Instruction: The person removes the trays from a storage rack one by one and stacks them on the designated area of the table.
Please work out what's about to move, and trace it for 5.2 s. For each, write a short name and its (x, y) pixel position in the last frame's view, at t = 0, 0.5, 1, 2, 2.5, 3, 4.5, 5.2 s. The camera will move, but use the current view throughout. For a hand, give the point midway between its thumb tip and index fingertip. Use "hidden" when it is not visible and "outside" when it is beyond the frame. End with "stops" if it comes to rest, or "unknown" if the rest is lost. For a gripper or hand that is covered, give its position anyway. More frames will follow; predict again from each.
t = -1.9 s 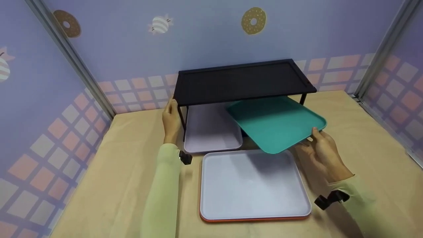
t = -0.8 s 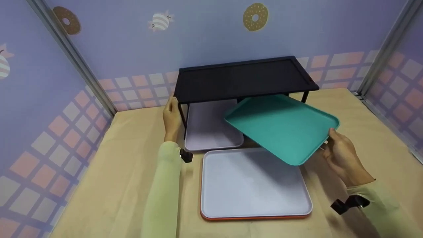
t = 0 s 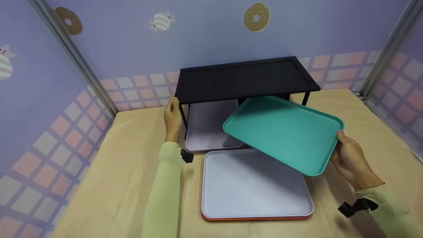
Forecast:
teal tray: (282, 133) (280, 137) (275, 143) (266, 155) (263, 163) (261, 170) (258, 178) (257, 180)

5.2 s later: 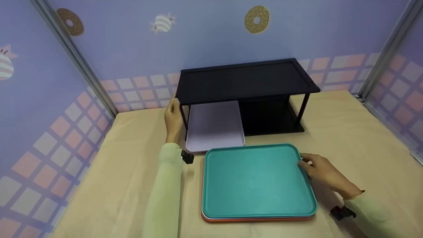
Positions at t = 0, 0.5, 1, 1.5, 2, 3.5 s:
lavender tray: (214, 123) (214, 123) (214, 123) (214, 123) (214, 123) (214, 114)
right hand: (294, 156) (292, 159) (282, 142) (250, 135) (242, 133) (223, 125)

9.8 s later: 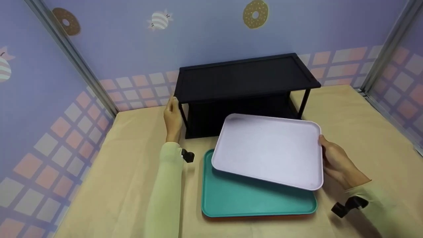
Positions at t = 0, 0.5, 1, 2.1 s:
lavender tray: (269, 150) (265, 157) (263, 163) (262, 172)
right hand: (311, 135) (304, 139) (301, 142) (298, 148)

